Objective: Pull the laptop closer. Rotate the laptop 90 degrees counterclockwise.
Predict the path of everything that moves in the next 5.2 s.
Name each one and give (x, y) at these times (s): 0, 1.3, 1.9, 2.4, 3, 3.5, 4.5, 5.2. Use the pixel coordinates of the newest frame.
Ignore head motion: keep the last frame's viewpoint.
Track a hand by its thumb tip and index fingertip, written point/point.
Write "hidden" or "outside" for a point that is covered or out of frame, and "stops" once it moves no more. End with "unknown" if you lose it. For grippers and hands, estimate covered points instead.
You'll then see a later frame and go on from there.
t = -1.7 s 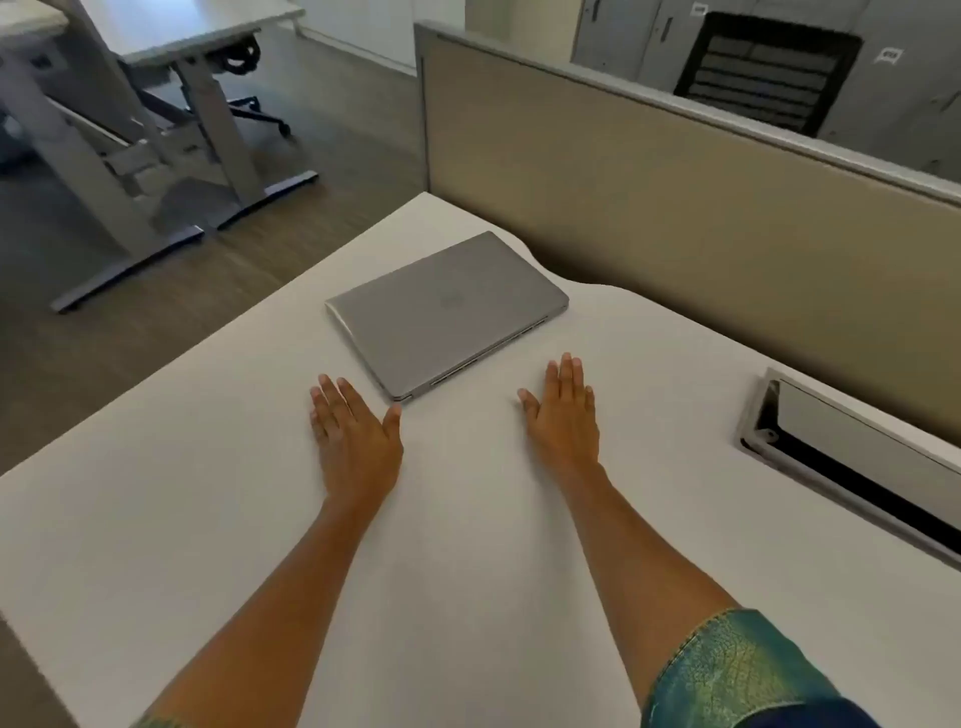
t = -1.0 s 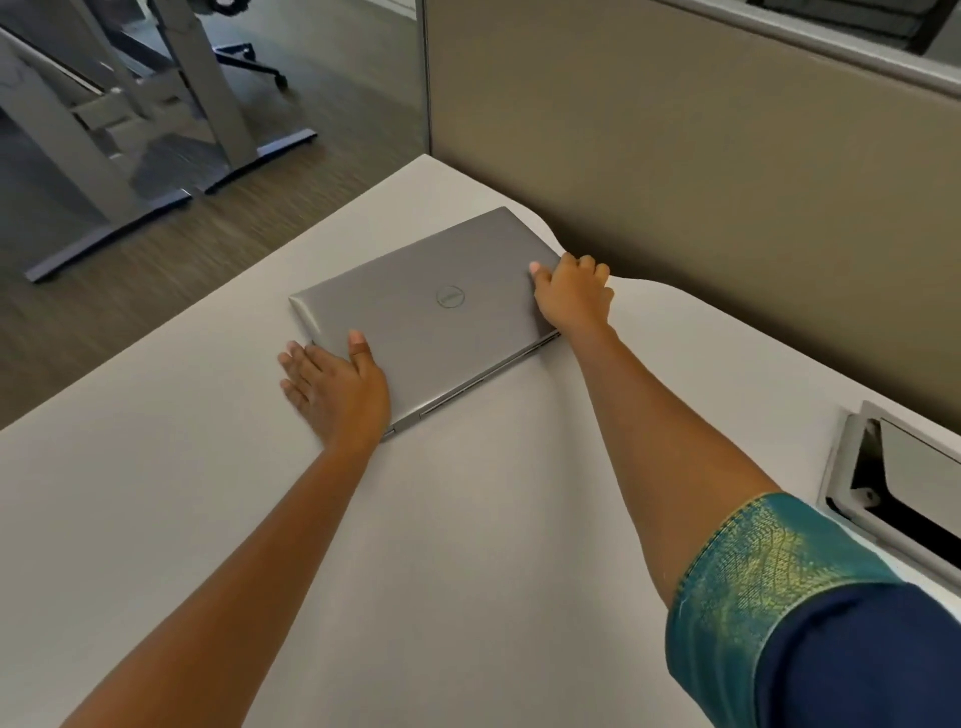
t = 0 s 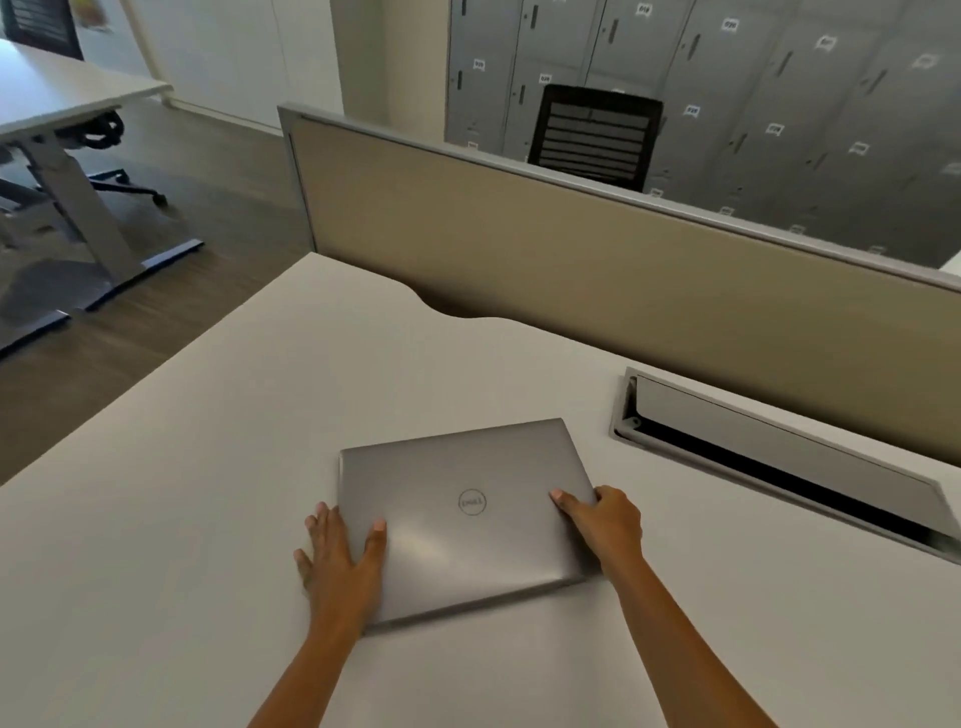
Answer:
grey Dell laptop: (468, 515) outside outside outside outside outside outside outside
left hand: (377, 519)/(329, 501) outside/(668, 679) (665, 724)/(636, 683) (652, 718)/(624, 705) (730, 644)/(714, 590) (778, 683)/(735, 621) (684, 665)/(640, 624) (667, 709)/(629, 668)
right hand: (554, 488)/(578, 506) outside outside outside outside outside outside outside

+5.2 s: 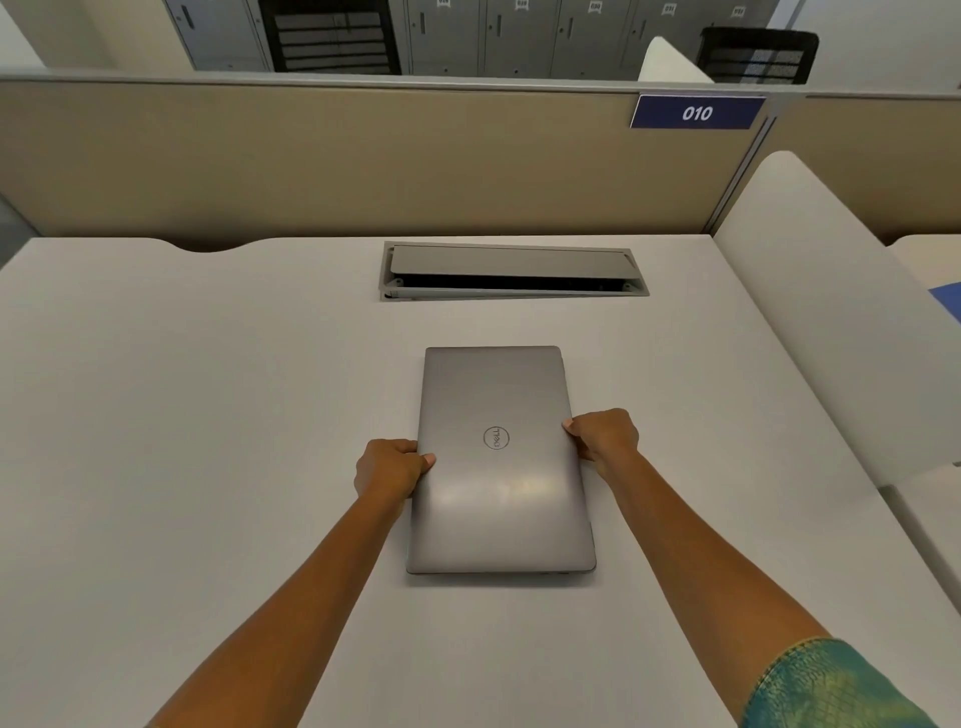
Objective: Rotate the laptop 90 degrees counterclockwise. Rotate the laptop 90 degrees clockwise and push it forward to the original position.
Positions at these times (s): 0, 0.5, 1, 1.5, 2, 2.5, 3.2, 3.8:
grey Dell laptop: (499, 452) (500, 452) (501, 453) (502, 456) (473, 469) (476, 468) (495, 485) (492, 489)
left hand: (433, 454)/(412, 446) (435, 452)/(417, 459) (474, 360)/(466, 340) (512, 371)/(493, 353) (449, 388)/(421, 368) (385, 451)/(357, 434) (388, 490)/(366, 471) (387, 490)/(361, 473)
right hand: (560, 424)/(574, 433) (568, 430)/(571, 443) (571, 580)/(571, 568) (507, 549)/(500, 574) (539, 549)/(531, 542) (584, 480)/(576, 466) (604, 479)/(595, 467) (605, 480)/(608, 478)

